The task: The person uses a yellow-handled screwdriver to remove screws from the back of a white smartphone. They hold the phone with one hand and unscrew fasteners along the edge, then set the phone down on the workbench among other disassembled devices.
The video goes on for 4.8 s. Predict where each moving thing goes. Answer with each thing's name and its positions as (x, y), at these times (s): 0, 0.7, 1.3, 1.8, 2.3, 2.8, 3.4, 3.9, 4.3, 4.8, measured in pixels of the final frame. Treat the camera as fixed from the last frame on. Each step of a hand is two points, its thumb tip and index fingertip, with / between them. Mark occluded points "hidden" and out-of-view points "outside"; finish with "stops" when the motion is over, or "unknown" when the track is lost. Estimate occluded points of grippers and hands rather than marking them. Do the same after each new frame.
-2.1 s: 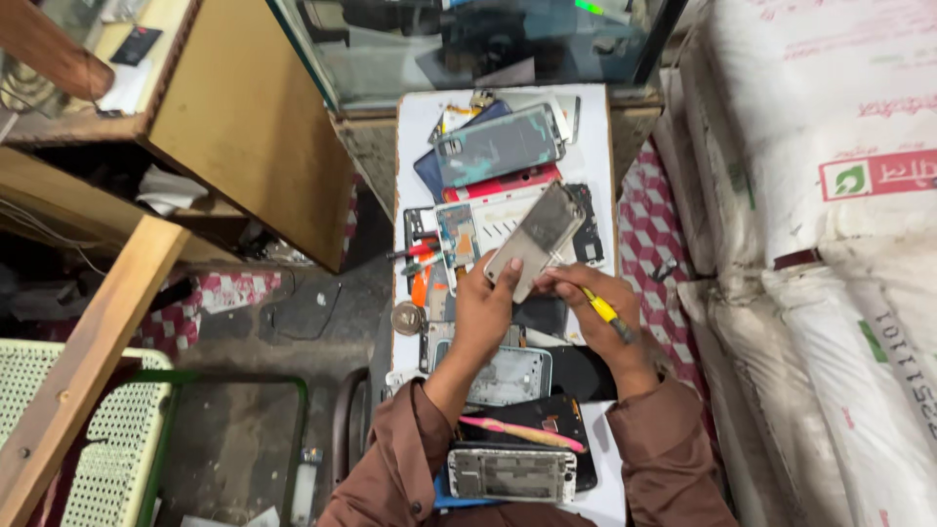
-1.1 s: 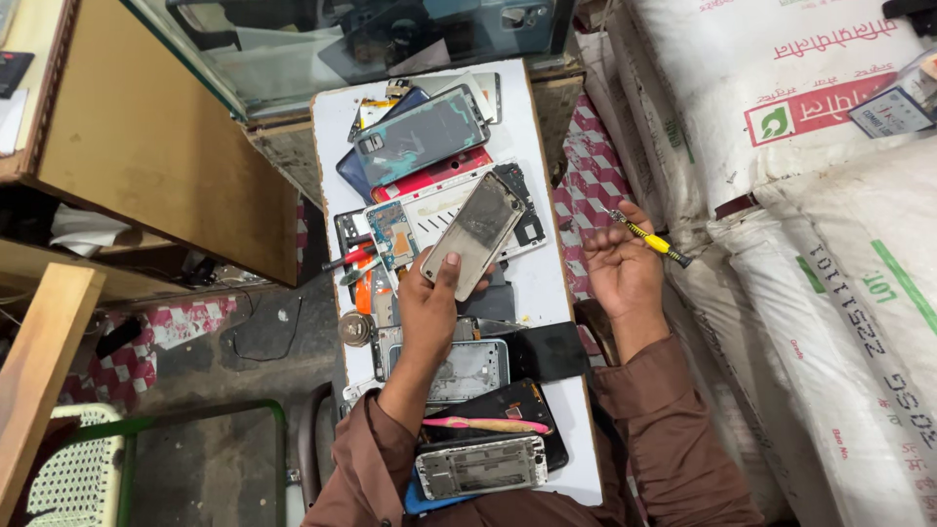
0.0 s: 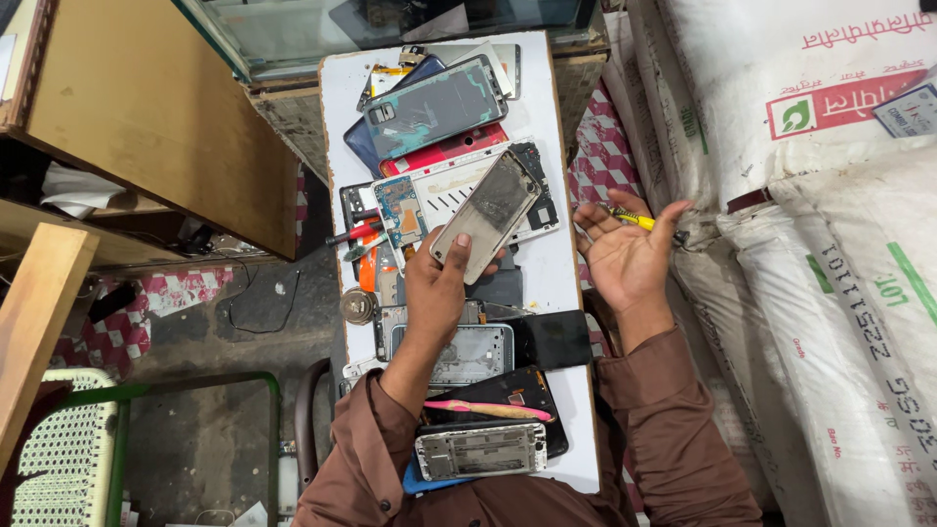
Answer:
yellow-handled screwdriver: (641, 221) (653, 247) (670, 231) (680, 235) (668, 227) (680, 233) (563, 273) (539, 288) stops
left hand: (462, 231)/(481, 226) (462, 232)/(480, 224) (465, 231)/(482, 226) (470, 234)/(489, 232) (471, 236)/(488, 232) (470, 236)/(489, 232) (475, 241)/(486, 229) stops
right hand: (693, 200)/(611, 192) (665, 212)/(650, 237) (684, 203)/(652, 173) (648, 219)/(657, 190) (640, 209)/(669, 173) (664, 219)/(670, 195) (529, 269)/(528, 261) (509, 280)/(510, 271) (514, 270)/(518, 263) (513, 269)/(517, 264)

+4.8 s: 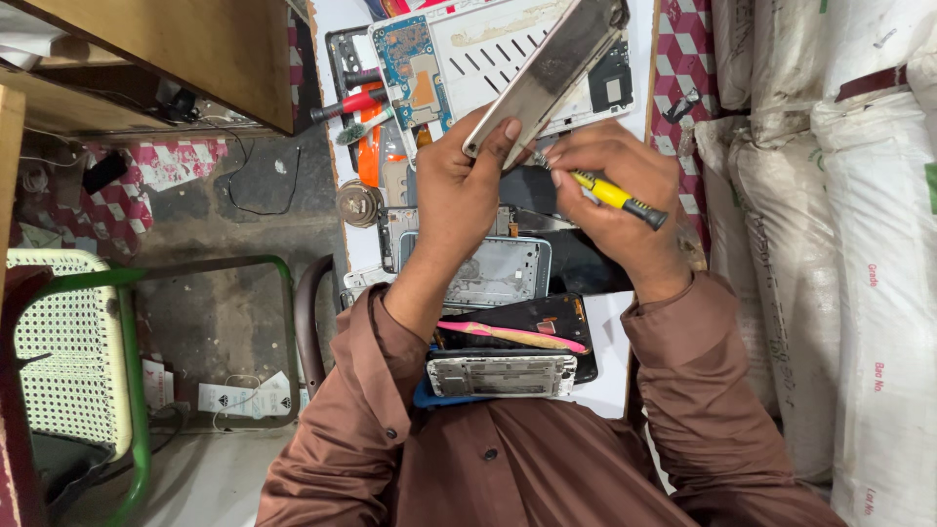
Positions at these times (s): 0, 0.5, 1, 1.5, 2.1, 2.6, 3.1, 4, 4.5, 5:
yellow-handled screwdriver: (602, 189) (600, 189) (610, 174) (605, 179) (597, 181) (592, 190) (589, 196) (620, 177) stops
right hand: (560, 164)/(568, 158) (555, 170)/(562, 162) (561, 158)/(568, 150) (557, 162)/(564, 151) (554, 168)/(558, 157) (549, 172)/(555, 164) (544, 185)/(547, 172) (576, 156)/(582, 148) (569, 164)/(571, 150) (570, 164)/(569, 150)

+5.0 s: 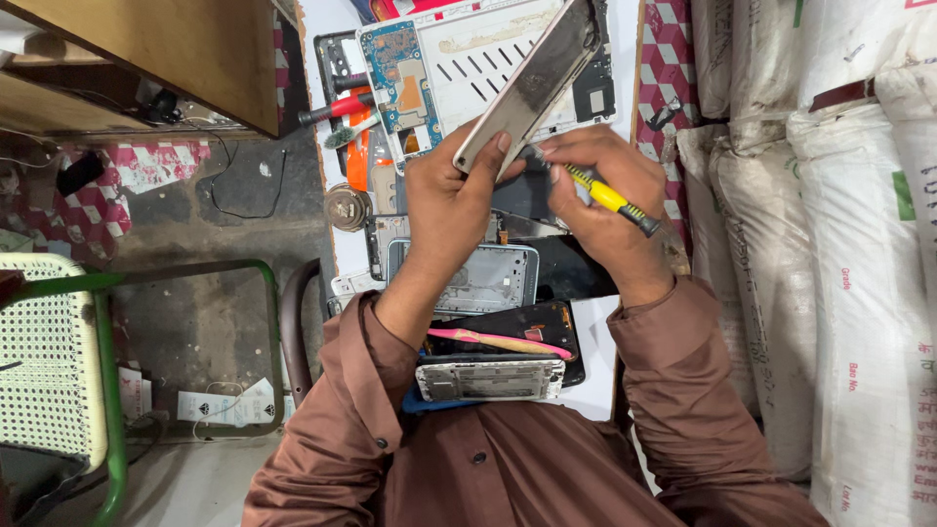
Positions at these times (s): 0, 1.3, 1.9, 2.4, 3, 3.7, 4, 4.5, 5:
worn white smartphone body: (529, 85) (529, 86) (526, 90) (534, 104) (525, 86) (517, 84) stops

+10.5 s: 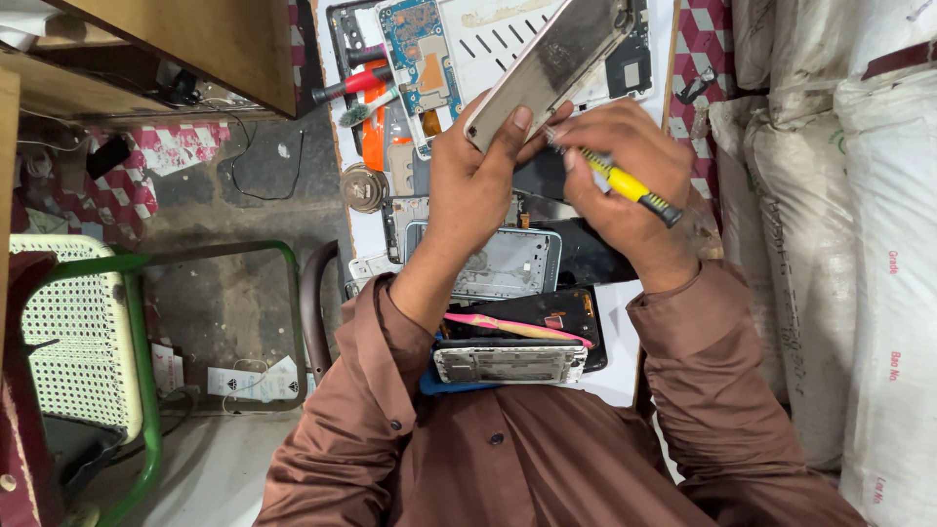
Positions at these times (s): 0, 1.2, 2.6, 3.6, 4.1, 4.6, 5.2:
right hand: (570, 153)/(569, 141) (571, 145)/(570, 130) (569, 153)/(562, 137) (557, 163)/(549, 146) (571, 147)/(562, 123) (559, 161)/(552, 141) (565, 155)/(559, 133)

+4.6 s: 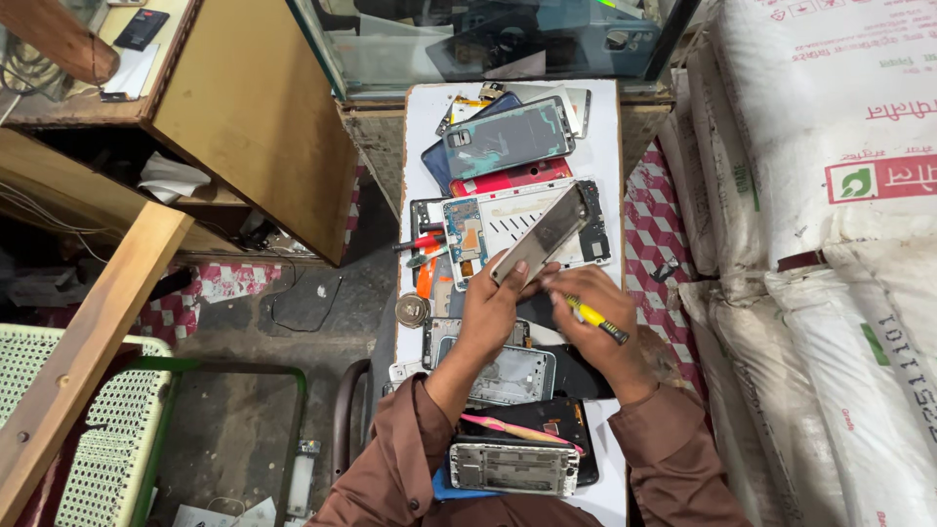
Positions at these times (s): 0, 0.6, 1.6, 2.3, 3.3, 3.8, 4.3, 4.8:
yellow-handled screwdriver: (587, 312) (593, 309) (583, 317) (585, 316) (578, 314) (589, 310) (579, 313) (569, 324)
right hand: (554, 297)/(550, 284) (558, 294)/(554, 279) (550, 309)/(544, 293) (545, 299)/(539, 279) (541, 300)/(535, 285) (548, 294)/(543, 281) (545, 297)/(539, 282) (535, 306)/(528, 291)

